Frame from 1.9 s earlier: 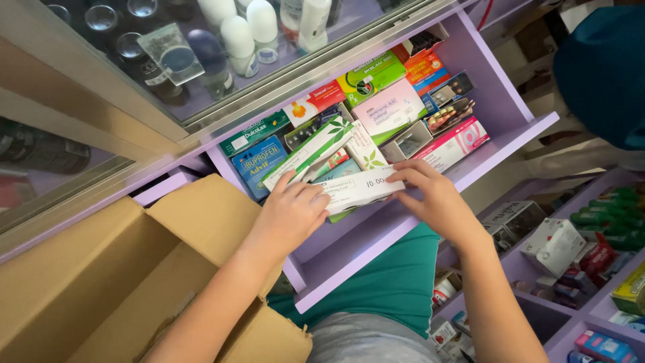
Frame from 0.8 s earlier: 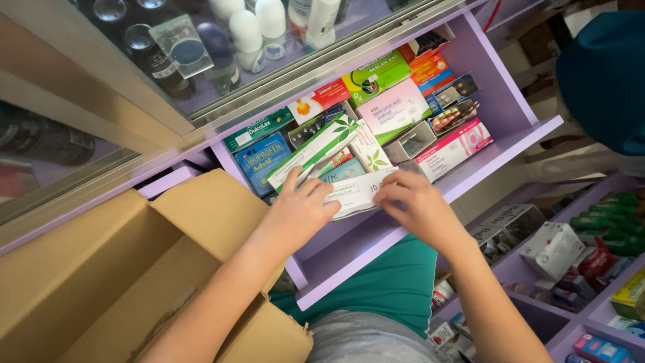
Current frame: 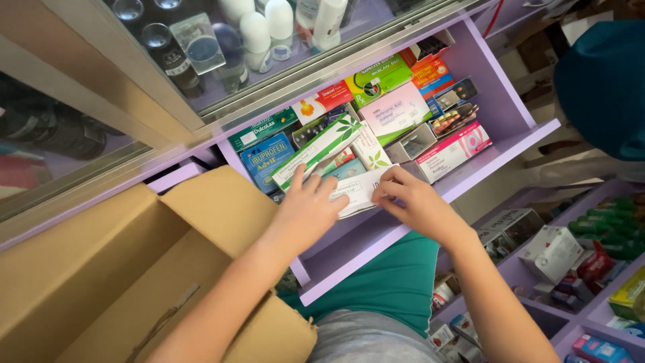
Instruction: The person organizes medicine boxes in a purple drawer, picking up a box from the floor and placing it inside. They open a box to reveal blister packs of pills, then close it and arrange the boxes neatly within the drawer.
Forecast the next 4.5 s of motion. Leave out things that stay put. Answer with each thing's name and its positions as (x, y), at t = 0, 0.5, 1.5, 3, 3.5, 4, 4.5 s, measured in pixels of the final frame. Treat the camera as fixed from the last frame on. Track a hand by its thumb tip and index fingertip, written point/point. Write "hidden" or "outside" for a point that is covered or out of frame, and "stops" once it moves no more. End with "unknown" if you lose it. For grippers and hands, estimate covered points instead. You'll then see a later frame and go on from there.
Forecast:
white medicine box marked 10.00: (355, 191) (357, 195) (363, 191) (343, 234) (347, 236) (350, 234) (350, 232)
long green and white leaf-print box: (316, 152) (316, 152) (316, 152) (316, 152) (308, 147) (301, 139) (301, 139)
left hand: (334, 216)/(339, 204) (346, 224)/(362, 174) (334, 193)/(341, 175) (344, 207)/(364, 188) (346, 215)/(357, 179) (346, 208)/(354, 177) (343, 215)/(360, 171)
right hand: (380, 206)/(377, 200) (380, 210)/(377, 201) (394, 204)/(371, 169) (368, 231)/(346, 214) (371, 233)/(350, 216) (371, 223)/(353, 211) (382, 219)/(371, 202)

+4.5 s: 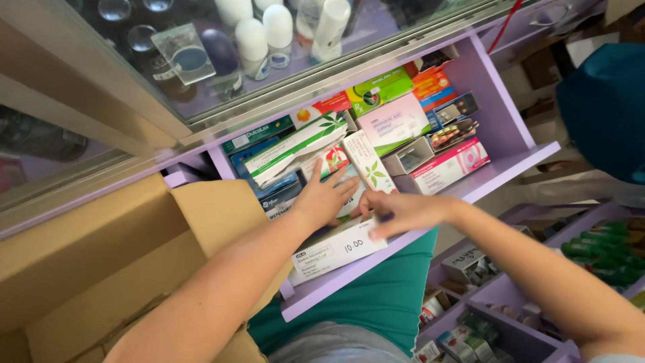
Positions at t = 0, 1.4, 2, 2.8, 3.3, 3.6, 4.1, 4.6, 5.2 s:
long green and white leaf-print box: (296, 149) (296, 149) (307, 138) (337, 230) (336, 246) (338, 244) (338, 246) (344, 246) (343, 252)
left hand: (335, 228)/(356, 184) (350, 188)/(350, 179) (303, 170)/(311, 121) (332, 245)/(344, 198) (321, 262)/(341, 220) (324, 264)/(341, 220) (323, 265)/(340, 220) (325, 264)/(342, 220) (349, 235)/(345, 195)
right hand: (373, 238)/(363, 218) (355, 230)/(369, 219) (348, 135)/(360, 122) (376, 204)/(370, 175) (365, 234)/(379, 222) (358, 240)/(372, 219) (357, 239)/(366, 212) (366, 211)/(374, 200) (412, 158)/(427, 140)

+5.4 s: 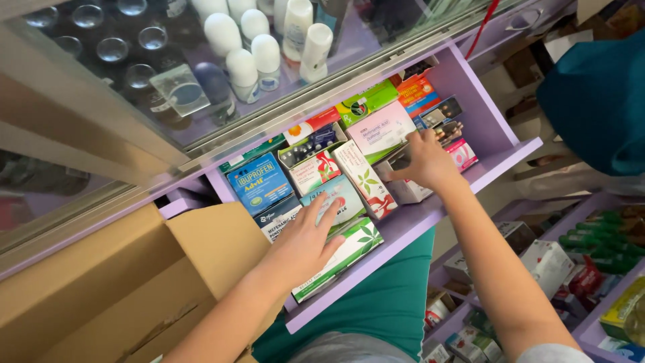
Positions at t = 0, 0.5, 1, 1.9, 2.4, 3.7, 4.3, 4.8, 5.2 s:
small open gray medicine carton: (397, 164) (403, 156) (405, 154) (410, 153) (412, 150) (407, 152) stops
left hand: (343, 239)/(338, 201) (342, 239)/(337, 200) (341, 239)/(338, 199) (342, 238)/(338, 199) (341, 238)/(337, 200) (341, 239)/(334, 203) (340, 231)/(333, 205) (304, 216)/(299, 190) (151, 319)/(125, 282)
right hand: (389, 178)/(414, 137) (399, 167)/(421, 130) (402, 165)/(419, 135) (394, 177)/(403, 182) (389, 164)/(394, 164) (369, 202)/(382, 192) (391, 162)/(392, 166) (334, 197)/(328, 186) (284, 243)/(271, 209)

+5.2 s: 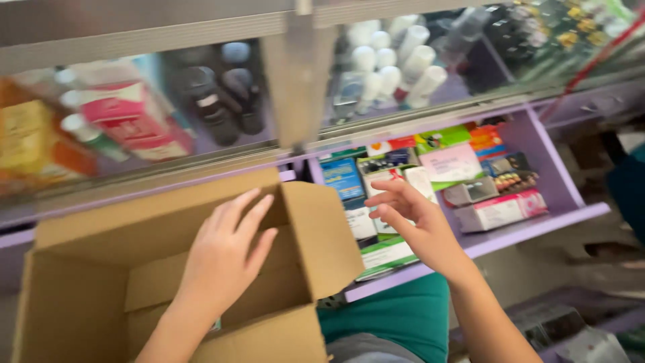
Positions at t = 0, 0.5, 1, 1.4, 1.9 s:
left hand: (275, 234)/(270, 199) (131, 311)/(109, 284) (127, 330)/(116, 319) (119, 345)/(112, 338) (117, 351)/(113, 345)
right hand: (381, 212)/(373, 185) (275, 241)/(268, 213) (204, 297)/(198, 284) (201, 309)/(197, 295) (218, 300)/(213, 290)

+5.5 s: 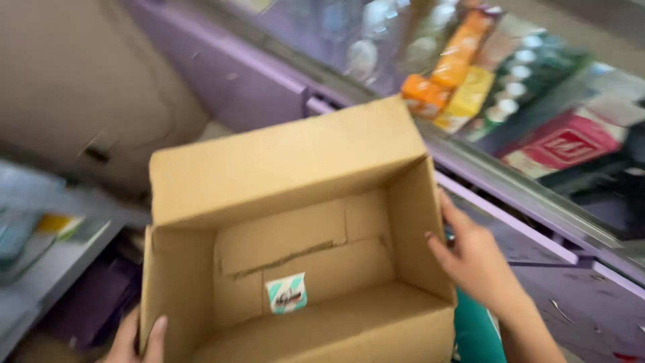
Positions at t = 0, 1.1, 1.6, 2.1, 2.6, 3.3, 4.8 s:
open brown cardboard box: (297, 247) (253, 250) (237, 275) (225, 294) (168, 306) (272, 204) (272, 204)
Guaifenesin Robitussin box with blister packs: (156, 200) (156, 200) (156, 200) (156, 200) (156, 200) (63, 267) (180, 284)
right hand: (423, 236)/(432, 183) (355, 190)/(345, 151) (316, 228)/(315, 196) (284, 245)/(278, 227) (186, 229)/(183, 222) (70, 263)/(62, 239) (166, 310)/(164, 289)

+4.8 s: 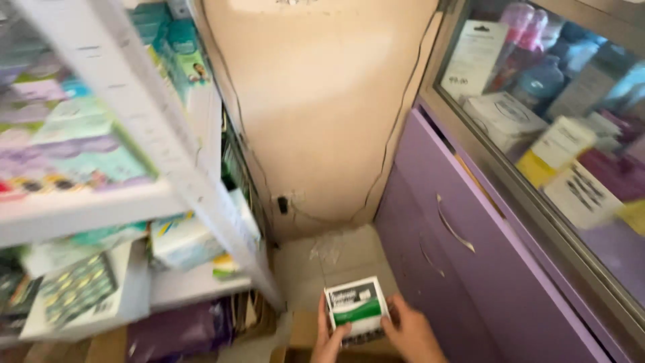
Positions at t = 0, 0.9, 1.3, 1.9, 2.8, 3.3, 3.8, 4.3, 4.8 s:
Guaifenesin Robitussin box with blister packs: (356, 308) outside outside outside outside outside outside outside outside
left hand: (346, 322)/(324, 292) outside/(506, 327) outside outside outside outside outside outside outside
right hand: (383, 318)/(386, 300) outside/(594, 360) outside outside outside outside unknown

